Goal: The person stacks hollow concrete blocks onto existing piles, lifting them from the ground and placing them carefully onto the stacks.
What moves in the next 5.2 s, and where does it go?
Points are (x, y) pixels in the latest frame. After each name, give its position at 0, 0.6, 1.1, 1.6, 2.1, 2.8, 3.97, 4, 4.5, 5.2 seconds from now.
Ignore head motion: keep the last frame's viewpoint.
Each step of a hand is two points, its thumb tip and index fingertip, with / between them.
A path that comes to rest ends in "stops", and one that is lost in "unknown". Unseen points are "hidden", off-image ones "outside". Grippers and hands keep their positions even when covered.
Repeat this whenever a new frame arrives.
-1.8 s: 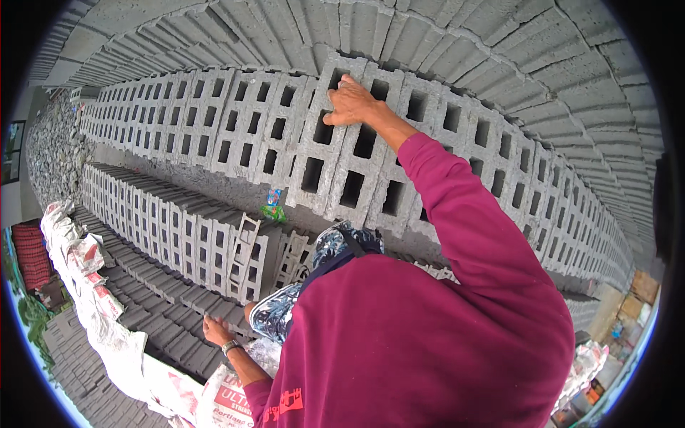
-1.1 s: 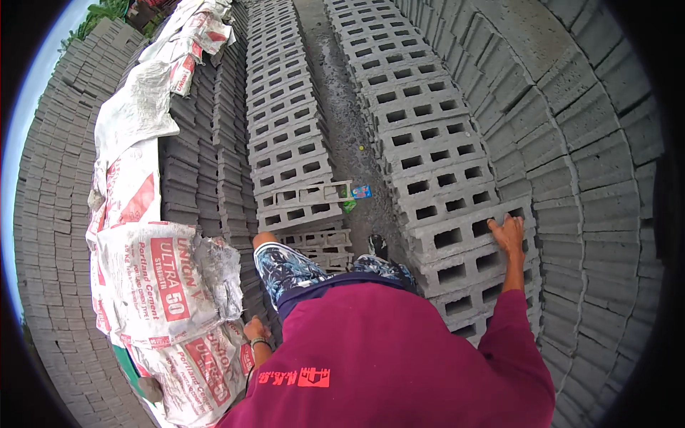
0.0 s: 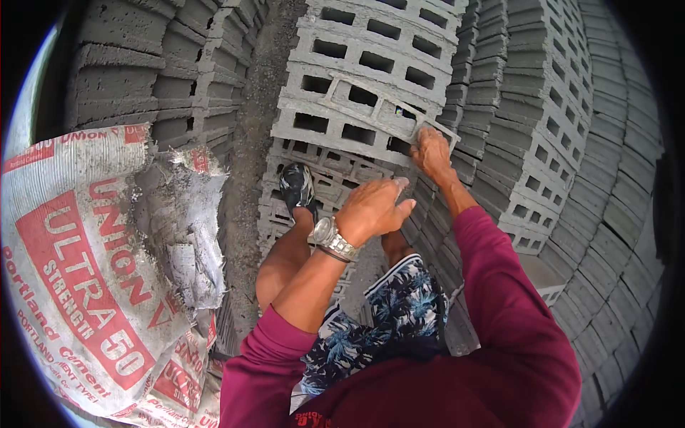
ladder-shaped metal frame tool: (387, 110) (392, 72) (501, 123) (499, 67) (422, 51) (450, 33) (307, 29) (293, 29) (515, 70) (472, 129)
gray hollow concrete block: (353, 133) (353, 133) (337, 142) (342, 135) (346, 133) (349, 134) (356, 134) (356, 133) (343, 151) (343, 140)
left hand: (407, 199)/(396, 180) (418, 169)/(402, 152) (412, 158)/(398, 159) (419, 156)/(403, 153) (424, 156)/(407, 152) (424, 155)/(407, 151) (426, 161)/(414, 160) (426, 166)/(415, 164) (416, 172)/(402, 170) (401, 162)/(382, 168)
right hand: (414, 146)/(421, 134) (435, 114)/(444, 128) (483, 143)/(471, 161) (486, 78)/(473, 92) (426, 82)/(426, 107) (449, 44)/(442, 81) (317, 42)/(325, 72) (314, 56)/(323, 84) (477, 100)/(464, 118) (470, 143)/(454, 151)

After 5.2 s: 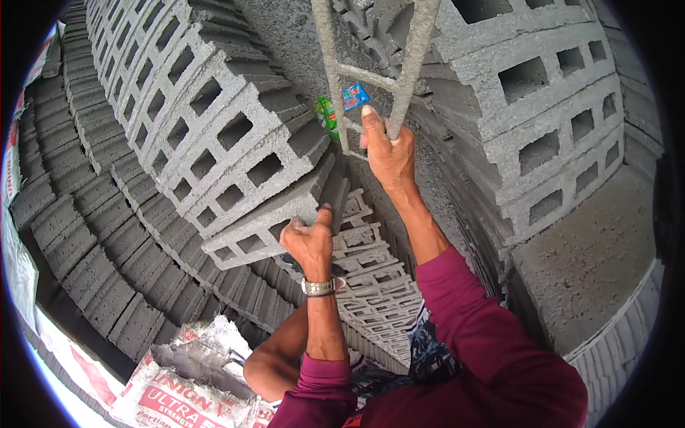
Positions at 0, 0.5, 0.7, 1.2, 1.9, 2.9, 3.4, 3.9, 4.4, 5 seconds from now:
ladder-shaped metal frame tool: (372, 70) (336, 77) (346, 87) (359, 77) (373, 45) (316, 40) (321, 23) (342, 17) outside (111, 144)
gray hollow concrete block: (230, 196) (230, 196) (230, 196) (230, 196) (238, 209) (235, 219) (231, 209) (227, 205) stops
left hand: (322, 208)/(308, 232) (324, 229)/(310, 253) (323, 230)/(306, 257) (339, 210)/(321, 225) (315, 164)/(304, 178) (291, 193)/(276, 224) (302, 166)/(283, 192) (273, 106)/(262, 130) (280, 106)/(270, 125) (261, 90)/(267, 98)
right hand: (365, 112)/(362, 140) (349, 116)/(352, 137) (344, 123)/(347, 144) (352, 120)/(357, 146) (363, 110)/(369, 142) (308, 76)/(316, 103) (323, 62)/(328, 92) (334, 71)/(342, 103) (173, 14)/(188, 32) (136, 152)/(164, 152)

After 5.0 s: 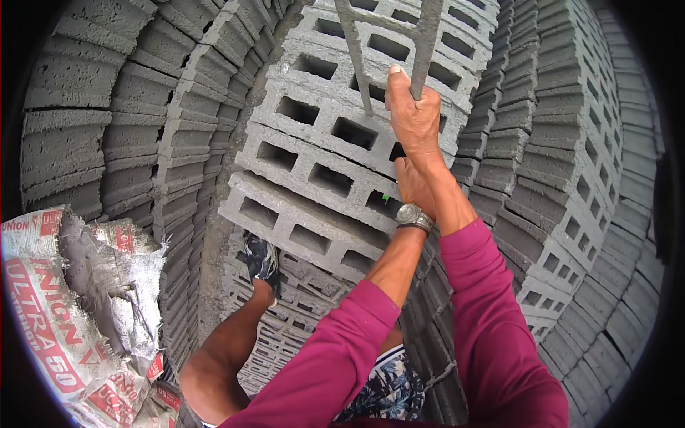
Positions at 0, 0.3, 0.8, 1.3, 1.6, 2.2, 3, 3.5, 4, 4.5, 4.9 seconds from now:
ladder-shaped metal frame tool: (387, 27) outside outside (264, 43) outside (523, 152) (480, 144) (468, 137) (550, 151) outside outside
gray hollow concrete block: (353, 133) (352, 139) (354, 141) (354, 149) (351, 148) (347, 146) stops
gray hollow concrete block: (372, 89) (372, 89) (372, 89) (372, 89) (372, 89) (372, 89) (372, 89) (372, 89) (369, 95) (365, 102) (368, 101)
left hand: (446, 172)/(437, 176) (441, 182)/(423, 179) (438, 180)/(421, 172) (444, 190)/(424, 180) (440, 195)/(421, 187) (422, 194)/(401, 193) (399, 191)/(375, 193) (399, 195)/(369, 198) (449, 147)/(422, 134) (453, 150)/(434, 143) (460, 146)/(445, 140)
right hand: (390, 72)/(389, 107) outside outside/(321, 31) (312, 72)/(324, 96) outside/(494, 22) (500, 173)/(478, 192) (467, 162)/(448, 176) (457, 165)/(444, 177) (520, 159)/(504, 176) unknown

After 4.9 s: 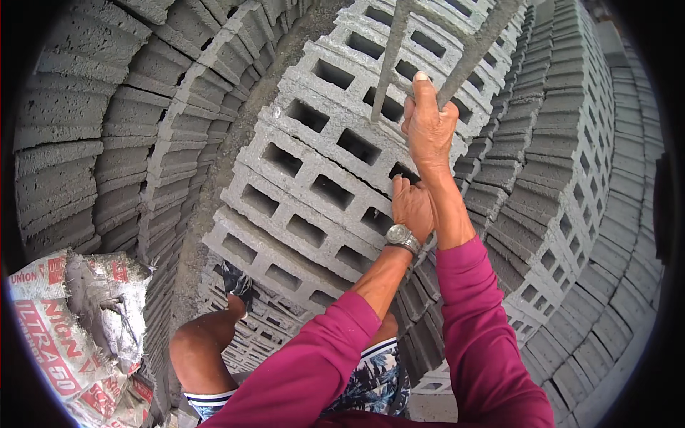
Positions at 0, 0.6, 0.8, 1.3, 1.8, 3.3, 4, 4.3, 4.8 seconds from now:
ladder-shaped metal frame tool: (441, 32) (432, 28) (468, 52) (435, 22) (366, 6) (533, 123) (530, 122) (552, 196) (531, 186)
left hand: (440, 200)/(427, 192) (437, 197)/(423, 193) (434, 197)/(419, 193) (439, 195)/(428, 194) (439, 193)/(429, 190) (435, 199)/(419, 193) (430, 205)/(414, 193) (422, 200)/(406, 198) (411, 198)/(387, 201)
right hand: (427, 68)/(419, 102) (427, 75)/(420, 112) (468, 39)/(451, 87) (408, 66)/(403, 108) (347, 41)/(347, 74) (493, 142)/(474, 161) (481, 146)/(467, 171) (514, 206)/(495, 219) (516, 193)/(494, 202)

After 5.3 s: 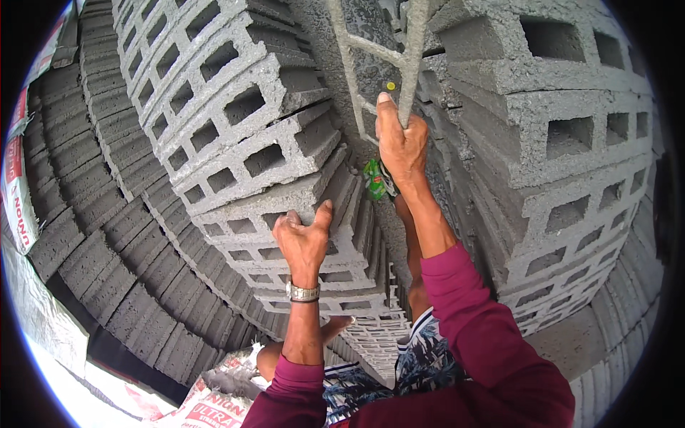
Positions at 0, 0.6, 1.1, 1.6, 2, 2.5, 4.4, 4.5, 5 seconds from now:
ladder-shaped metal frame tool: (380, 51) (397, 45) (412, 48) outside (79, 206) (128, 131) (391, 50) (339, 54) (365, 47)
gray hollow concrete block: (222, 180) (227, 177) (224, 182) (232, 170) (245, 158) (238, 172) (220, 186) stops
left hand: (325, 205)/(303, 231) (311, 141)/(291, 163) (312, 141)/(290, 165) (327, 134)/(311, 145) (335, 122)/(323, 126) (324, 130)/(320, 137) (284, 166)/(261, 194) (288, 166)/(264, 194) (291, 164)/(265, 193)
right hand: (382, 102)/(380, 129) (393, 89)/(388, 124) (394, 94)/(389, 132) (163, 75)/(201, 114) (35, 278)/(57, 274) (122, 187)/(150, 189) (363, 85)/(354, 110) (354, 93)/(352, 116) (359, 91)/(356, 109)

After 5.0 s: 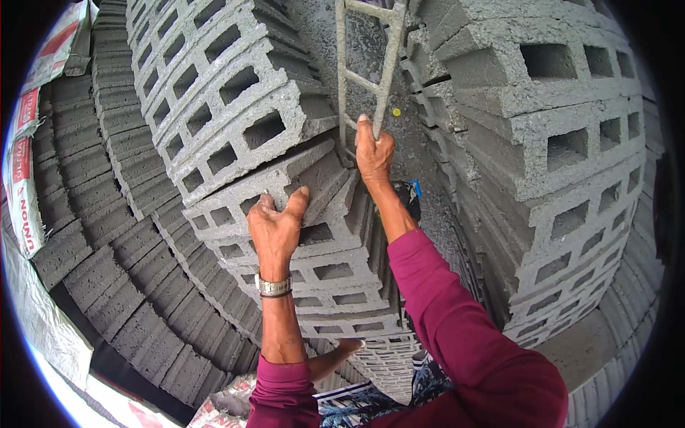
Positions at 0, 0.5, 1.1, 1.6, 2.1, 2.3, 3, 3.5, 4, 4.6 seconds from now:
ladder-shaped metal frame tool: (366, 75) (261, 91) (228, 130) (228, 130) (228, 130) (228, 130) (228, 130) (228, 130) (228, 130) hidden
gray hollow concrete block: (331, 328) (331, 328) (331, 328) (329, 315) (341, 316) (359, 349) (499, 415) (570, 366) (565, 371) (565, 371)
gray hollow concrete block: (308, 302) (308, 302) (308, 302) (308, 302) (308, 302) (308, 302) (308, 302) (308, 302) (308, 302) (320, 277)
left hand: (302, 191)/(277, 219) (313, 236)/(294, 219) (251, 323)/(251, 316) (287, 319)/(275, 308) (294, 325)/(289, 327) (312, 370)/(306, 372) outside/(404, 425) (517, 388)/(490, 394) (386, 374)/(373, 353) (276, 287)/(265, 279)
right hand: (364, 118)/(361, 136) (322, 135)/(345, 125) (359, 342)/(372, 330) (343, 334)/(365, 319) (353, 316)/(369, 311) (373, 345)/(389, 339) (514, 418)/(537, 403) (581, 361)/(592, 356) (564, 403)/(579, 388) (324, 289)/(351, 284)

